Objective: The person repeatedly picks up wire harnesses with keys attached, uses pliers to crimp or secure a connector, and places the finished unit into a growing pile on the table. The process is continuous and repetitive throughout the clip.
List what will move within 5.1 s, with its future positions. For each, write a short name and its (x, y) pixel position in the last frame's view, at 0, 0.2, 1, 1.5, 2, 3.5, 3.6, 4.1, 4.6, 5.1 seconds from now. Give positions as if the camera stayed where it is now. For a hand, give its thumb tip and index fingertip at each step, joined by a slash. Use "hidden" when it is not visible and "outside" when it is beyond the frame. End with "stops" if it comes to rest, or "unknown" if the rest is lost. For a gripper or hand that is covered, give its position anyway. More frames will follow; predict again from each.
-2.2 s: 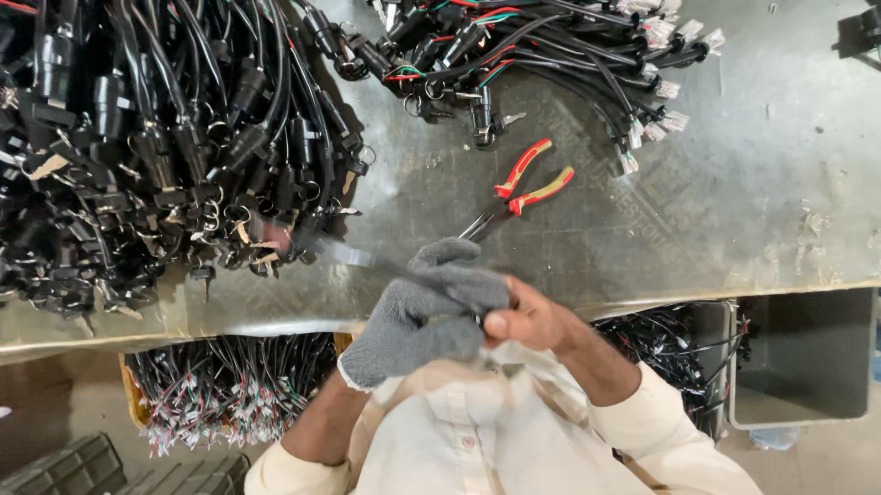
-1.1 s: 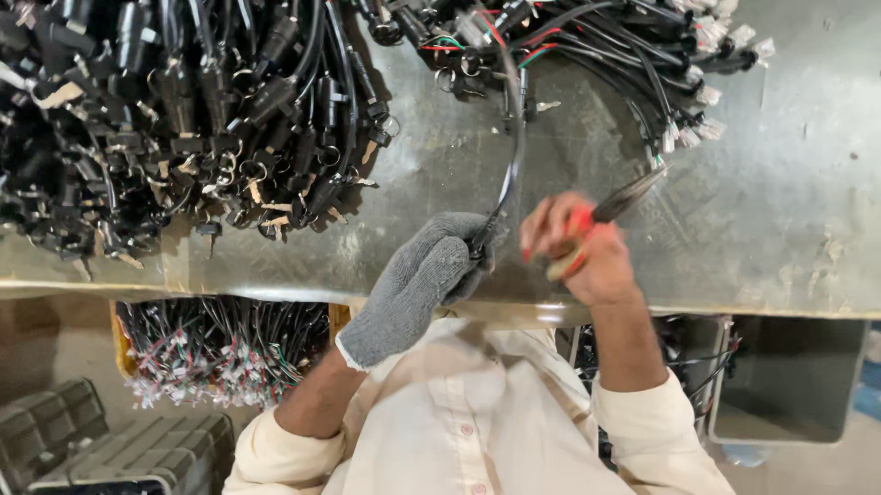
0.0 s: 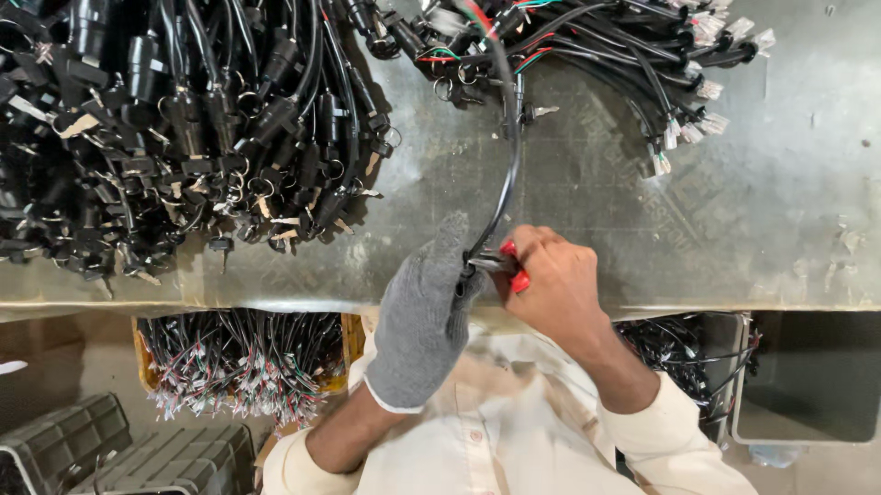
red and yellow pliers: (509, 264) (514, 265) (486, 241) (516, 164) stops
black key switch wire harness: (501, 206) (504, 207) (493, 192) (312, 61) hidden hidden hidden hidden hidden hidden
black key switch wire harness: hidden hidden hidden (541, 26) (532, 218) (603, 274) (525, 232) (405, 244) (400, 276) (393, 274)
left hand: (471, 287)/(457, 229) (460, 279)/(458, 226) (455, 264)/(444, 207) (389, 163)/(343, 72) (498, 258)/(508, 240) (549, 332)/(548, 295) (511, 254)/(528, 262) (489, 253)/(471, 229) (485, 278)/(469, 255) (501, 276)/(492, 248)
right hand: (495, 267)/(513, 252) (494, 266)/(516, 252) (482, 256)/(491, 231) (525, 48)/(520, 32) (585, 164)/(534, 180) (871, 137)/(755, 154) (739, 114)/(626, 122) (495, 245)/(514, 215) (514, 265)/(511, 224) (507, 270)/(500, 224)

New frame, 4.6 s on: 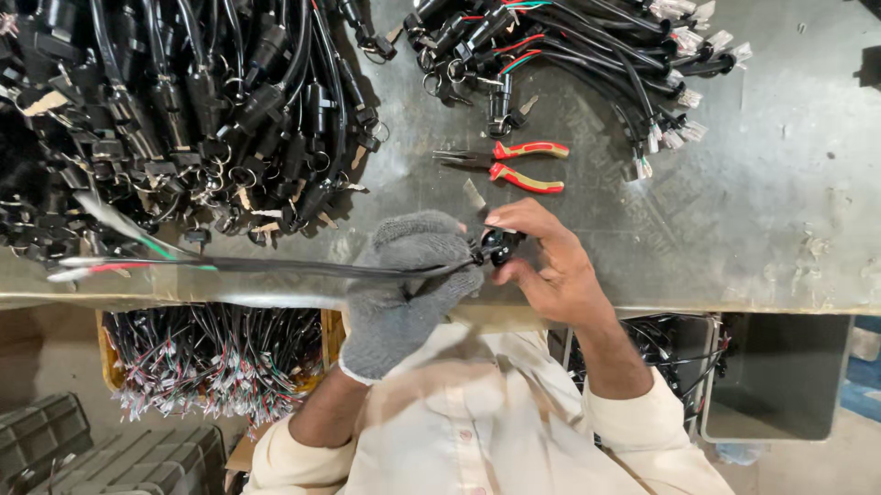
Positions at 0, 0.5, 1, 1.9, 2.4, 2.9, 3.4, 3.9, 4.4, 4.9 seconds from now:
red and yellow pliers: (502, 164) (502, 164) (502, 164) (502, 164) (502, 164) (502, 164) (502, 164) (506, 174) (503, 247) (490, 249)
black key switch wire harness: (385, 272) (378, 270) (378, 238) (367, 235) (375, 215) (377, 190) (471, 169) (420, 150) (492, 212) (479, 216)
left hand: (471, 276)/(456, 252) (487, 274)/(479, 246) (473, 254)/(452, 222) (453, 257)/(419, 207) (434, 251)/(422, 215) (421, 256)/(431, 214) (472, 242)/(480, 229) (421, 213)/(430, 190) (447, 244)/(468, 211) (462, 293)/(452, 206)
right hand: (499, 264)/(497, 222) (492, 269)/(487, 223) (499, 256)/(485, 217) (468, 261)/(466, 225) (462, 242)/(451, 224) (448, 239)/(443, 235) (491, 237)/(479, 222) (477, 198)/(518, 147) (484, 253)/(481, 229) (478, 260)/(479, 234)

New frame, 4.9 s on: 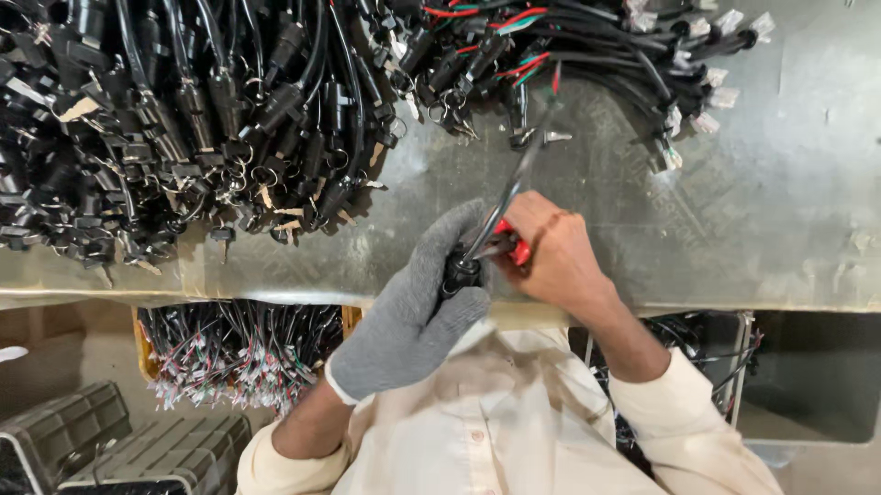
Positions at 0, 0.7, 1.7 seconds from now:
red and yellow pliers: (509, 245) (517, 262) (496, 260)
left hand: (482, 292)/(470, 204) (449, 282)/(459, 213) (474, 275)/(468, 207)
right hand: (497, 256)/(499, 230) (496, 258)/(519, 246) (487, 269)/(496, 251)

